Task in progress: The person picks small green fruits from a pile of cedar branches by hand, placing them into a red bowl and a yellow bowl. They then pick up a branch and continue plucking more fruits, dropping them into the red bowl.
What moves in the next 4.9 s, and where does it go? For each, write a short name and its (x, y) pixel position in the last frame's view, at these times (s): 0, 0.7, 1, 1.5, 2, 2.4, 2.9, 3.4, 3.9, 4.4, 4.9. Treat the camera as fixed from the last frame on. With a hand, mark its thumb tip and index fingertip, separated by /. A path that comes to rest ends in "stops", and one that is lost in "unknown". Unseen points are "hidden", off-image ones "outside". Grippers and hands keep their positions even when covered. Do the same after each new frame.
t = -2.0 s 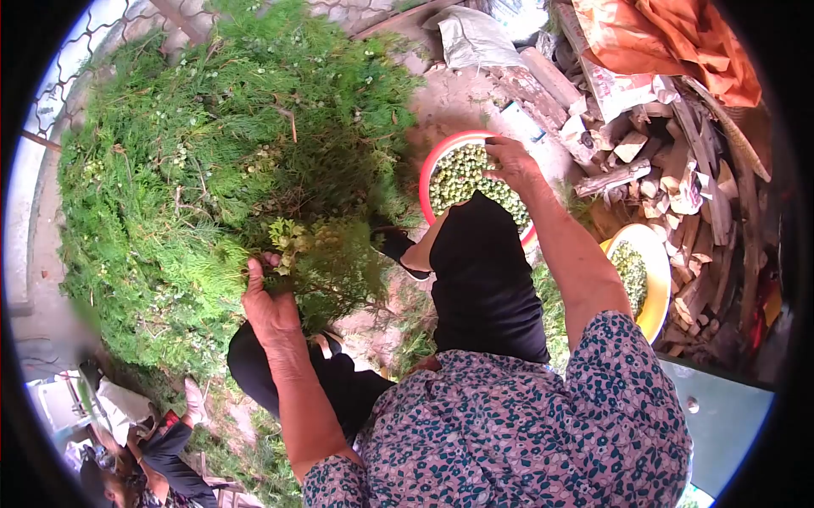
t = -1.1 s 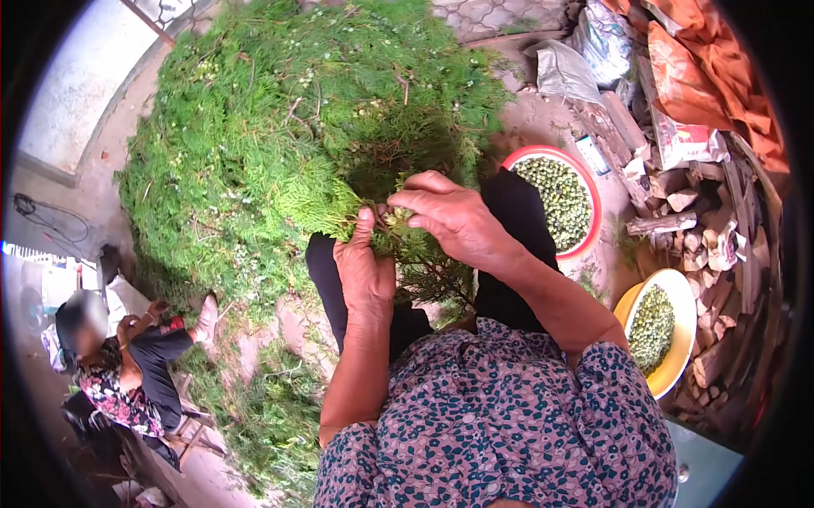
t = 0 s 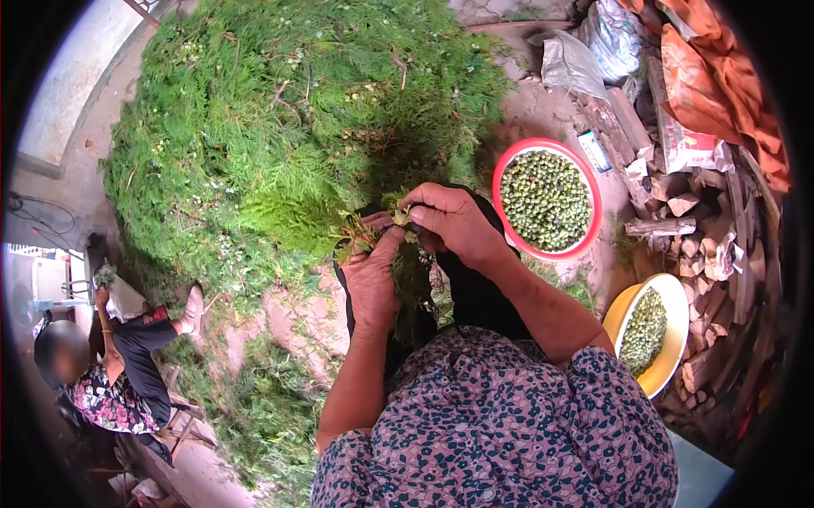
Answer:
cedar branch with green fruits: (371, 235) (362, 254) (370, 252) (362, 262) (363, 260) (363, 263) (365, 263) (369, 264) (379, 265) (370, 271) (370, 265)
left hand: (398, 232)/(390, 222) (393, 241)/(390, 233) (375, 241)/(377, 237) (374, 244)/(378, 240) (373, 243)/(374, 241) (376, 251)/(372, 248) (380, 249)/(377, 244) (376, 245)/(372, 245) (393, 244)/(390, 246) (400, 248)/(400, 252) (388, 246)/(390, 252)
right hand: (413, 211)/(409, 214) (395, 238)/(391, 228) (414, 202)/(410, 199) (390, 254)/(384, 242) (408, 231)/(403, 227) (405, 219)/(403, 223) (398, 221)/(393, 229) (554, 175)/(564, 173) (575, 166)/(573, 166) (391, 235)/(393, 224) (408, 223)/(402, 225)

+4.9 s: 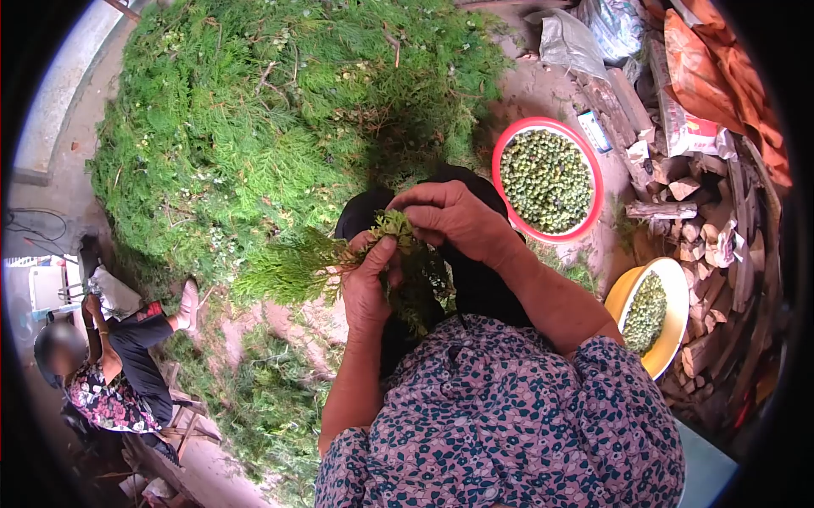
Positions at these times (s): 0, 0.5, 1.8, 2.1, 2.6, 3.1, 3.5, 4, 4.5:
left hand: (388, 237)/(390, 243) (385, 237)/(388, 247) (380, 232)/(383, 235) (385, 230)/(392, 233) (378, 227)/(381, 235) (348, 226)/(376, 217) (349, 225)/(374, 210) (335, 237)/(363, 227) (295, 255)/(332, 271)
right hand: (409, 211)/(402, 213) (395, 236)/(392, 234) (394, 243)/(388, 233) (400, 239)/(397, 228) (446, 220)/(439, 203) (575, 167)/(582, 169) (518, 165)/(514, 154) (461, 186)/(462, 170) (486, 189)/(482, 178)

